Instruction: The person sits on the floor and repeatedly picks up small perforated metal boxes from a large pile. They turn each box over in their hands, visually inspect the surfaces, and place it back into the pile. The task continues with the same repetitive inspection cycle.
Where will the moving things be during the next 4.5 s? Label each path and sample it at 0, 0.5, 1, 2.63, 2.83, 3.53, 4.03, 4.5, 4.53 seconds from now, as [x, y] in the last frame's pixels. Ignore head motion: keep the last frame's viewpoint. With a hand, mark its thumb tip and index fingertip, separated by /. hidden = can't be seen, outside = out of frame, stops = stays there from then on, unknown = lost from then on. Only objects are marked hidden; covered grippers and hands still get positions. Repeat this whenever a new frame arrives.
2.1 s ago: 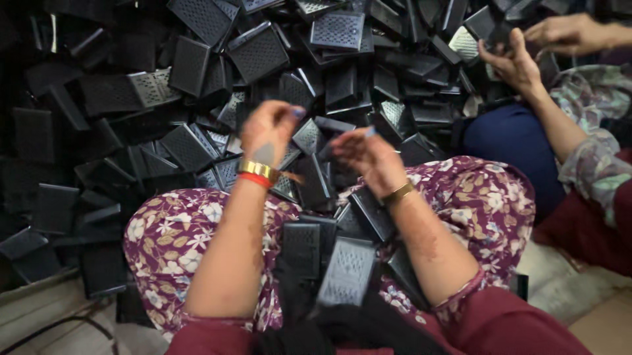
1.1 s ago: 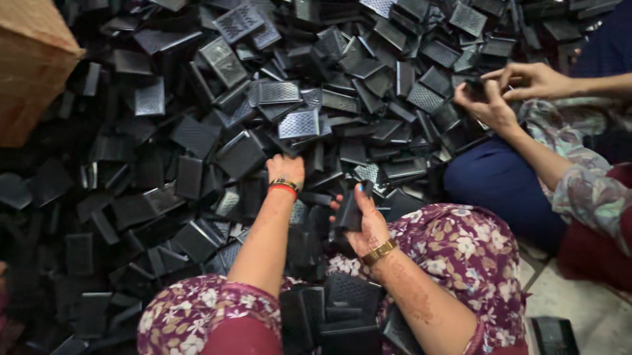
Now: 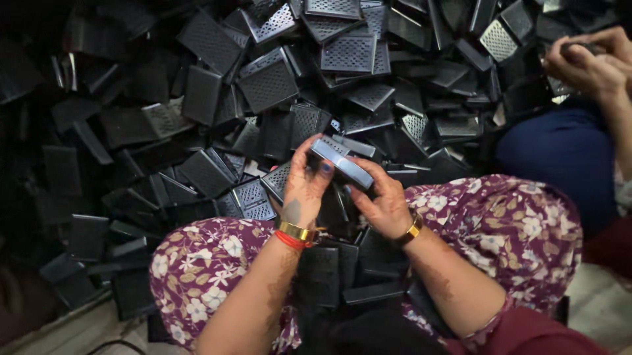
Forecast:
black perforated metal box: [341, 164] [373, 146] [352, 269] stops
black perforated metal box: hidden hidden hidden hidden [314, 146] [369, 175] [361, 152] [366, 203] [367, 228]
left hand: [329, 166]/[317, 138] [349, 155]/[345, 132] [245, 125]/[236, 120] unknown
right hand: [349, 190]/[351, 159] [392, 148]/[396, 129] [352, 224]/[338, 212] unknown

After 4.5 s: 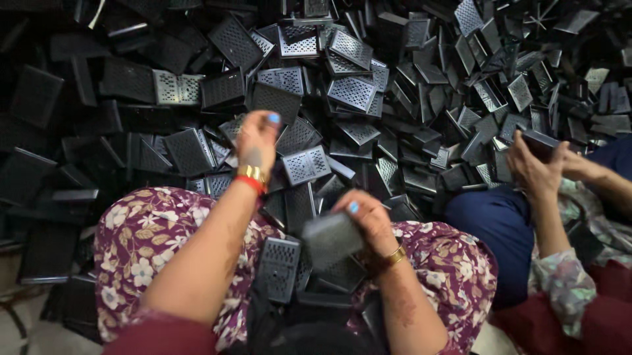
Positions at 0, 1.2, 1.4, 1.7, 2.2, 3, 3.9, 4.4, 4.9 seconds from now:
black perforated metal box: [333, 240] [294, 267] stops
black perforated metal box: hidden [348, 190] [359, 183] [374, 168] [364, 178] [345, 173] [359, 184] [296, 244] [296, 244]
left hand: [278, 124]/[278, 121] [264, 107]/[266, 108] [316, 139]/[310, 125] [372, 196]/[367, 170] [363, 201]/[349, 153] [338, 147]/[336, 148] [353, 181]/[342, 159] [244, 89]/[242, 87] [337, 152]/[333, 135]
right hand: [350, 204]/[338, 205] [356, 186]/[341, 171] [364, 190]/[367, 165] [363, 197]/[367, 178] [377, 190]/[380, 166] [356, 182]/[367, 164] [337, 206]/[370, 173] [318, 228]/[312, 215] [364, 193]/[389, 168]

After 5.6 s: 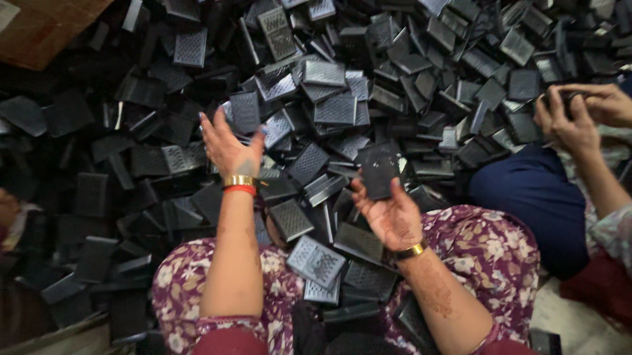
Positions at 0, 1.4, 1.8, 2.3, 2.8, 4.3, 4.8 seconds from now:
black perforated metal box: [379, 171] [406, 169] [338, 201] [343, 203] [355, 191] [353, 203] [355, 203]
left hand: [256, 132]/[225, 118] [348, 169]/[351, 128] [321, 215]/[314, 173] [336, 221]/[331, 181] [331, 211]/[327, 172] [339, 223]/[333, 177] [337, 223]/[328, 167]
right hand: [400, 180]/[375, 170] [423, 177]/[407, 165] [352, 221]/[346, 199] [356, 223]/[343, 202] [356, 215]/[355, 186] [357, 229]/[355, 199] [368, 220]/[361, 199]

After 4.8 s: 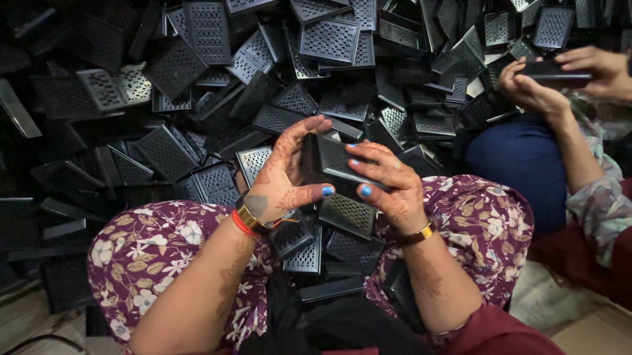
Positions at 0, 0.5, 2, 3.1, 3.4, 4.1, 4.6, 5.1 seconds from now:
black perforated metal box: [346, 166] [340, 172] [302, 270] stops
black perforated metal box: hidden hidden [384, 160] [327, 163] [336, 164] [343, 145] [313, 304] [313, 304]
left hand: [327, 194]/[319, 121] [332, 187]/[326, 145] [347, 148]/[350, 136] [323, 176]/[314, 124] [331, 189]/[333, 137] [326, 146]/[320, 126] [213, 87]/[207, 77] [302, 131]/[292, 131]
right hand: [361, 191]/[355, 164] [348, 201]/[347, 156] [391, 130]/[379, 122] [340, 180]/[342, 141] [346, 183]/[342, 149] [362, 159]/[366, 138] [325, 234]/[315, 235] [364, 169]/[359, 121]

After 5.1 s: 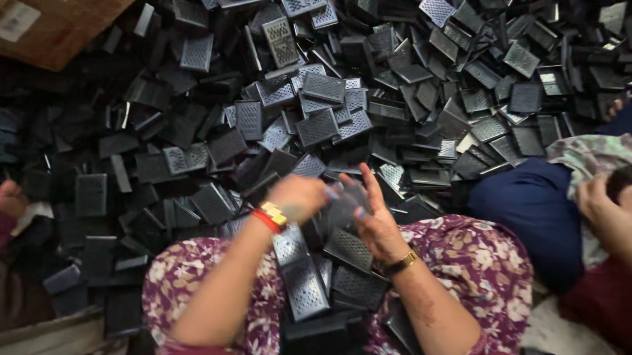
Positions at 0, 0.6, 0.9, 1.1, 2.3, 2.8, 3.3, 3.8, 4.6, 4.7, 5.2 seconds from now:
black perforated metal box: [343, 205] [328, 255] hidden hidden hidden hidden hidden hidden hidden hidden hidden
black perforated metal box: hidden hidden hidden hidden [337, 191] [338, 192] [338, 192] [349, 192] [353, 292] [357, 285] [357, 285]
left hand: [313, 185]/[307, 186] [289, 162]/[273, 145] [291, 152]/[284, 127] [288, 156]/[282, 131] [327, 209]/[340, 163] [327, 211]/[341, 165] [329, 212]/[344, 171] [336, 195]/[337, 179] [296, 172]/[290, 164] [299, 167]/[294, 162] [288, 167]/[280, 157]
right hand: [359, 208]/[356, 173] [347, 241]/[335, 220] [336, 247]/[334, 236] [336, 245]/[337, 235] [349, 224]/[349, 198] [354, 223]/[350, 203] [349, 224]/[346, 202] [360, 210]/[368, 191] [326, 269]/[328, 265] [327, 268]/[325, 260] [352, 203]/[358, 183]

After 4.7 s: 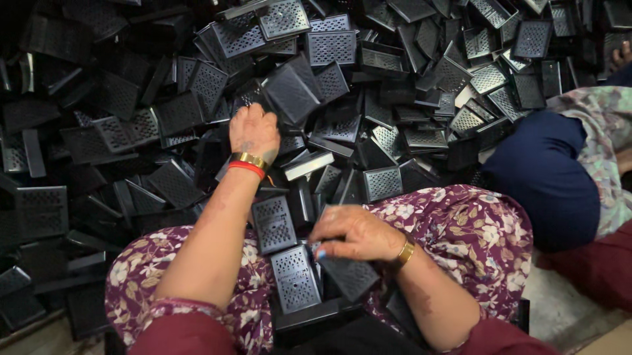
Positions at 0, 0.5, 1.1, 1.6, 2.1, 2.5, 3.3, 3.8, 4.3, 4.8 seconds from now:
black perforated metal box: hidden hidden hidden hidden [366, 160] [394, 152] [318, 184] [324, 196] [320, 167] [334, 244]
left hand: [277, 129]/[271, 123] [264, 128]/[253, 116] [279, 137]/[262, 106] [303, 136]/[297, 125] [337, 126]/[331, 113] [336, 147]/[343, 128] [321, 216]/[310, 155] [327, 218]/[320, 161] [311, 170]/[302, 153] [247, 156]/[234, 142]
right hand: [320, 249]/[317, 239] [341, 170]/[347, 147] [355, 154]/[376, 126] [327, 181]/[352, 138] [386, 145]/[385, 139] [414, 143]/[411, 134] [328, 204]/[317, 177] [329, 216]/[320, 181] [343, 176]/[342, 159] [325, 185]/[316, 172]

